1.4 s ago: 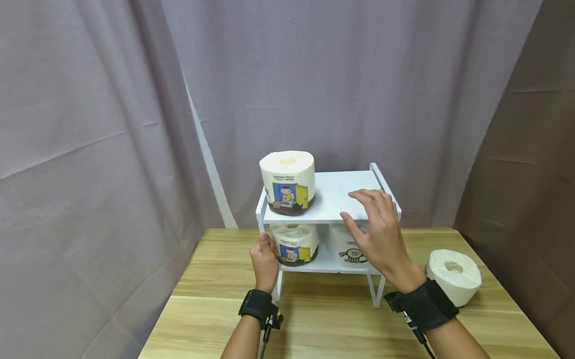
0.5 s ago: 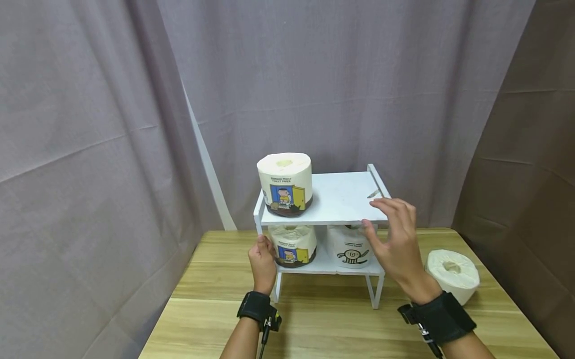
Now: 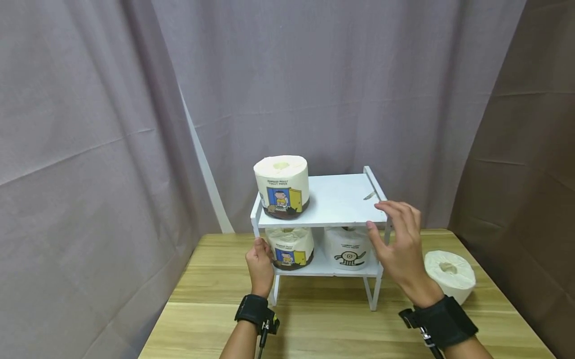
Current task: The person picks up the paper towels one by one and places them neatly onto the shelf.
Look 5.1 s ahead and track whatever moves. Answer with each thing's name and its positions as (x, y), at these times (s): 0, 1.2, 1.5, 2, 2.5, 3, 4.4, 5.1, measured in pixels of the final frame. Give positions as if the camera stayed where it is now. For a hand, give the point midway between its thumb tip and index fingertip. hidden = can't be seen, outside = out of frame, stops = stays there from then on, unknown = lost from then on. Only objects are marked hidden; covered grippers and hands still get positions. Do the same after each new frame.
right hand: (381, 215) (401, 224) (404, 227) (417, 238) (426, 246) (433, 256) (441, 270) (440, 273)

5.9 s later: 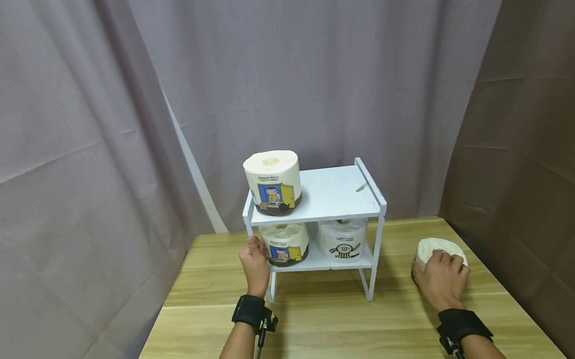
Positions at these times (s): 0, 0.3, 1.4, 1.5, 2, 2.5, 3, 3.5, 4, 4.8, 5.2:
white paper roll in cartoon-printed wrapper with brown base: (438, 264) (438, 264) (438, 268) (437, 267) (433, 261) (429, 249) (426, 245) (428, 242) (428, 229) (426, 213) (425, 205)
right hand: (435, 259) (437, 260) (441, 261) (440, 261) (435, 256) (431, 242) (429, 236) (432, 233) (430, 221) (428, 206) (425, 199)

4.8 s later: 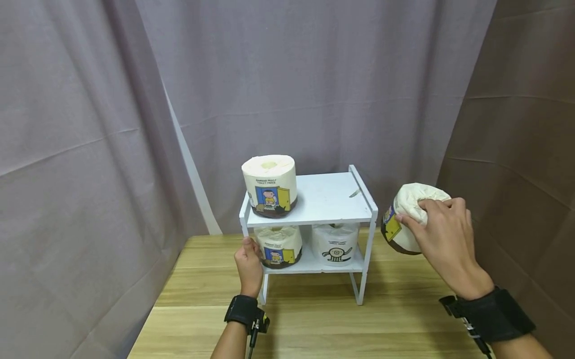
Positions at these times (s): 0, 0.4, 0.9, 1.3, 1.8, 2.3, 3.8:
white paper roll in cartoon-printed wrapper with brown base: (414, 218) (413, 210) (414, 204) (413, 197) (416, 189) (411, 183) (352, 172)
right hand: (416, 212) (414, 206) (413, 201) (412, 193) (414, 186) (412, 177) (352, 167)

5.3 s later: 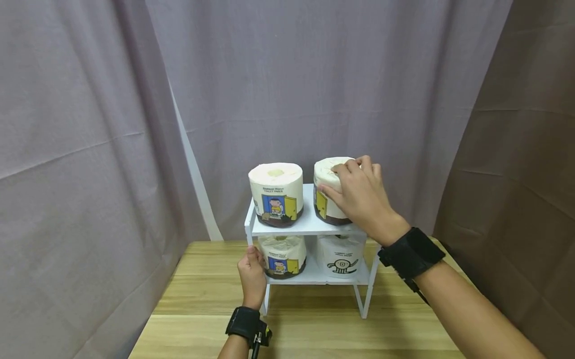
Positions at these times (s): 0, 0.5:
right hand: (336, 180) (347, 184)

